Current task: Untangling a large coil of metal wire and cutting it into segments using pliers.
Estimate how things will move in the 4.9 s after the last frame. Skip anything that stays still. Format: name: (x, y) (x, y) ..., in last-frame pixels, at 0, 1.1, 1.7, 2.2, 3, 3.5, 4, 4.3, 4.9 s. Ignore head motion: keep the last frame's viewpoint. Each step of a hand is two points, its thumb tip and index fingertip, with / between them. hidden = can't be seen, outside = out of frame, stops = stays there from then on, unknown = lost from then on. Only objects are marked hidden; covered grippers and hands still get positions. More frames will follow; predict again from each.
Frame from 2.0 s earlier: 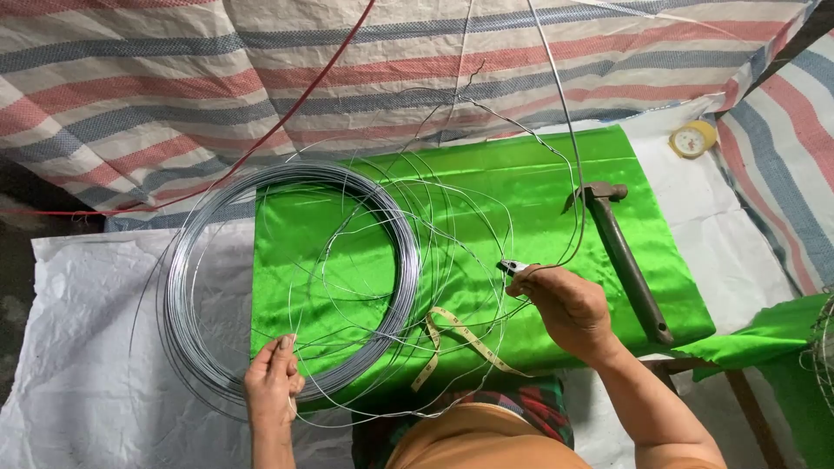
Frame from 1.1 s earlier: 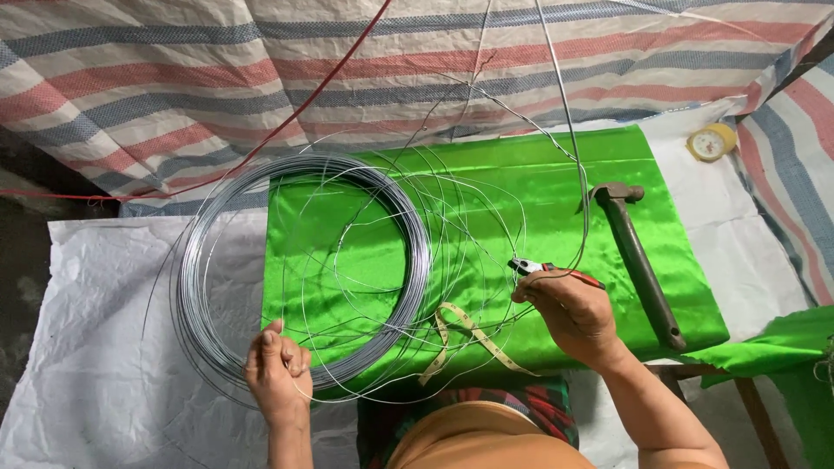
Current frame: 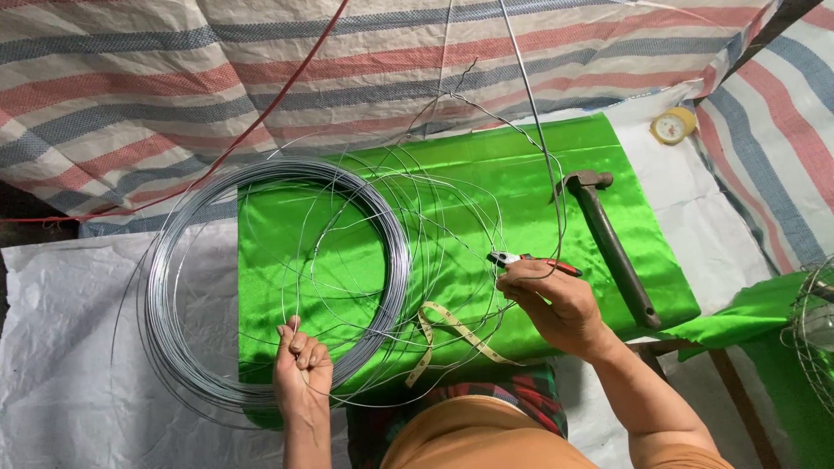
loose twisted loops of silver wire: (427, 245) (424, 242) (422, 242) (432, 245) (428, 249) (428, 250) (430, 247) (430, 238) (397, 233)
left hand: (277, 329)/(290, 321) (264, 331)/(277, 321) (259, 335)/(273, 325) (285, 327)/(298, 317) (314, 333)/(303, 318) (350, 276)/(337, 270) (356, 263)/(341, 259) (292, 264)/(294, 261) (217, 331)/(225, 325)
right hand: (508, 294)/(504, 287) (519, 283)/(516, 276) (514, 286)/(515, 282) (519, 297)/(512, 282) (524, 288)/(519, 278) (518, 289)/(522, 287) (521, 301)/(520, 291) (525, 295)/(533, 288) (519, 296)/(516, 277)

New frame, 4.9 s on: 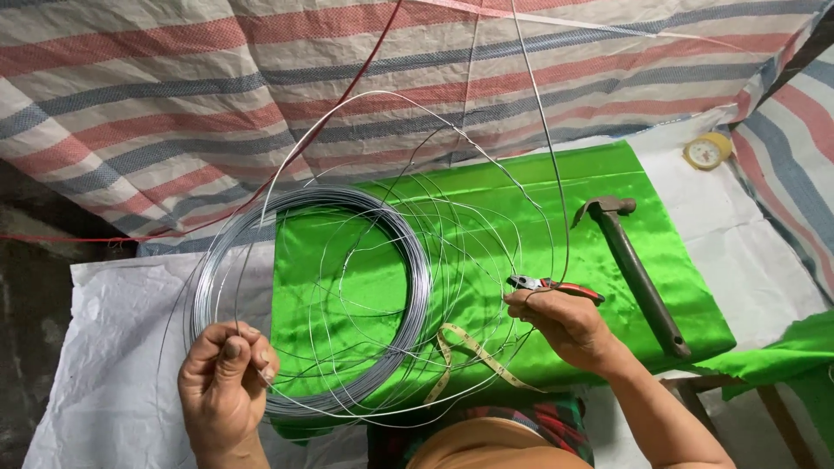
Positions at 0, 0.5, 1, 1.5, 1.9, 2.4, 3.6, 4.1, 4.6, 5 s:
loose twisted loops of silver wire: (404, 258) (417, 268) (439, 285) (435, 281) (445, 278) (448, 277) (448, 273) (446, 272) (448, 272) (455, 271)
left hand: (239, 345)/(246, 340) (274, 316)/(278, 315) (335, 297)/(313, 281) (520, 324)/(518, 332) (530, 326)/(539, 316) (542, 337)/(546, 332) (543, 337)/(551, 330) (544, 325)/(550, 316) (553, 321)/(561, 312) (555, 321)/(559, 320)
right hand: (524, 321)/(519, 302) (537, 315)/(524, 296) (523, 310)/(502, 297) (519, 311)/(503, 299) (550, 247)/(506, 191) (688, 299)/(675, 245) (552, 212)/(541, 201) (511, 220)/(503, 194) (491, 187)/(498, 184) (411, 194)/(406, 186)

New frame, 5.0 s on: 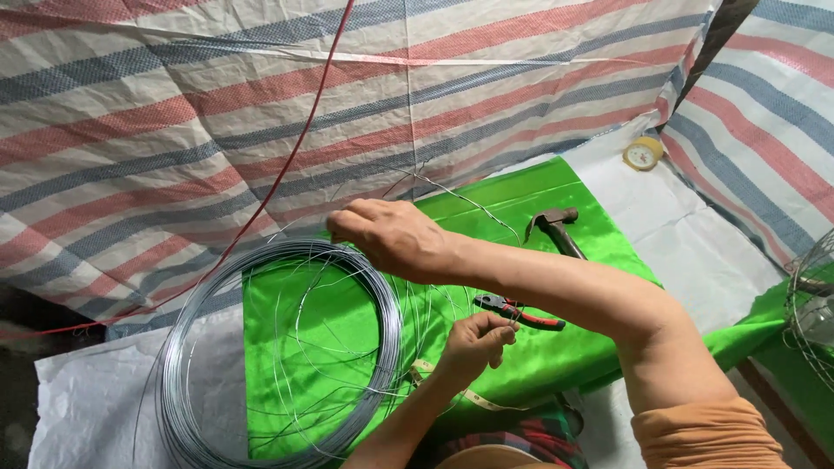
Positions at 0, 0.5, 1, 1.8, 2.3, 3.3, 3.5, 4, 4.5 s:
loose twisted loops of silver wire: (401, 300) (389, 304) (385, 305) (393, 307) (394, 308) (384, 300) (381, 311) (389, 311) (263, 313)
left hand: (509, 331)/(513, 330) (499, 320)/(507, 317) (502, 313)/(505, 309) (487, 302)/(499, 311) (498, 325)/(498, 327) (493, 315)/(492, 322) (487, 315)/(490, 322) (439, 299)/(454, 292) outside/(18, 283)
right hand: (342, 234)/(336, 228) (721, 271)/(728, 300) (782, 275)/(719, 223) (446, 231)/(434, 231) (499, 209)/(491, 208) (518, 165)/(506, 183) (532, 165)/(515, 182) (548, 185)/(524, 201) (558, 189)/(541, 202)

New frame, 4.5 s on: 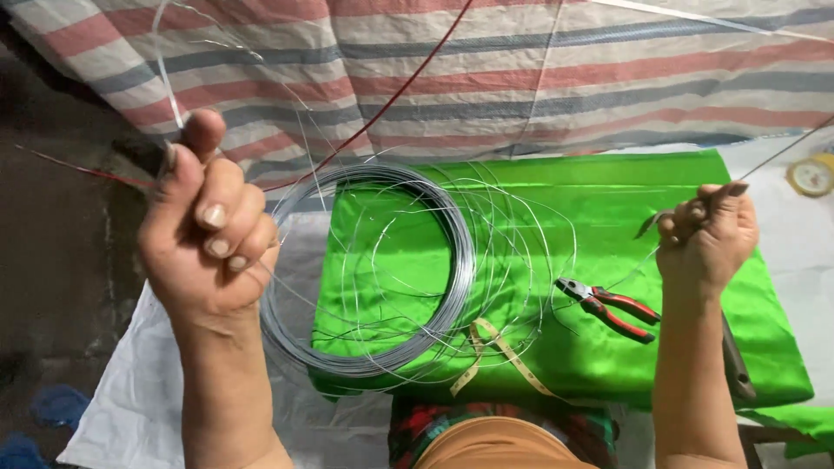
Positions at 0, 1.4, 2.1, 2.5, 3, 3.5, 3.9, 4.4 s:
loose twisted loops of silver wire: (391, 221) (474, 240) (473, 226) (459, 219) (430, 226) (428, 220) (427, 227) (429, 219)
left hand: (188, 158)/(221, 123) (556, 240)/(551, 232) (547, 213)/(546, 206) (503, 233)/(504, 223) (468, 236)/(474, 219) (378, 278)/(363, 275) (367, 274)/(364, 282) (337, 264)/(347, 264)
right hand: (751, 185)/(715, 195) (708, 248)/(693, 247) (660, 242)/(659, 231) (546, 191)/(545, 190) (525, 177)/(523, 189) (526, 182)/(521, 188) (532, 185)/(528, 190) (542, 187)/(540, 192)

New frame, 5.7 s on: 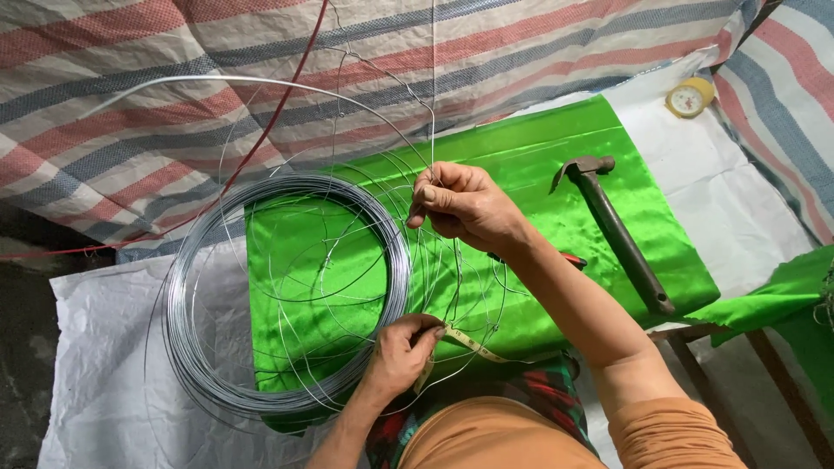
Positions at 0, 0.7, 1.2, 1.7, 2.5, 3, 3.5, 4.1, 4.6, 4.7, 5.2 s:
loose twisted loops of silver wire: (354, 234) (367, 239) (369, 239) (370, 242) (372, 242) (375, 244) (394, 256) (418, 251) (410, 260) (410, 258) (397, 268)
left hand: (440, 336)/(444, 329) (460, 337)/(461, 322) (465, 329)/(465, 324) (459, 325)/(463, 320) (465, 335)/(462, 308) (464, 328)/(458, 315) (467, 330)/(464, 320) (474, 326)/(470, 320) (478, 334)/(478, 327) (477, 335)/(477, 328) (478, 340)/(475, 336)
right hand: (426, 191)/(419, 198) (425, 188)/(418, 192) (420, 186)/(416, 193) (417, 186)/(412, 192) (412, 185)/(408, 188) (433, 166)/(433, 139) (487, 156)/(488, 118) (507, 170)/(492, 135) (527, 214)/(508, 204) (523, 224)/(498, 219) (503, 250)/(476, 244)

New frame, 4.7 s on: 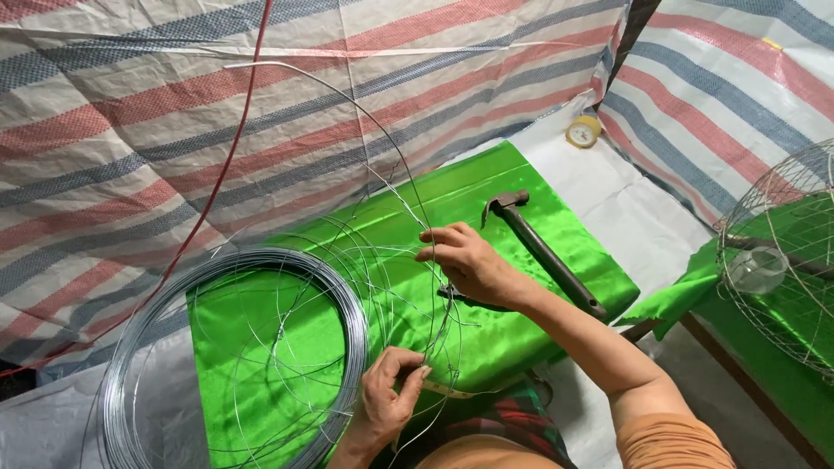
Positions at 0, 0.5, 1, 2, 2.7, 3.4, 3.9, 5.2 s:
loose twisted loops of silver wire: (345, 310) (334, 323) (333, 323) (343, 314) (348, 311) (334, 335) (334, 326) (320, 316)
left hand: (425, 371)/(423, 365) (425, 376)/(421, 373) (428, 382)/(425, 377) (432, 400)/(434, 385) (427, 400)/(428, 385) (422, 373)/(420, 369) (422, 377)/(419, 370) (393, 348)/(396, 337)
right hand: (443, 258)/(420, 257) (430, 285)/(406, 284) (474, 263)/(470, 250) (319, 376)/(309, 380) (329, 414)/(309, 418) (551, 227)/(546, 219) (445, 297)/(439, 293) (434, 310)/(427, 300)

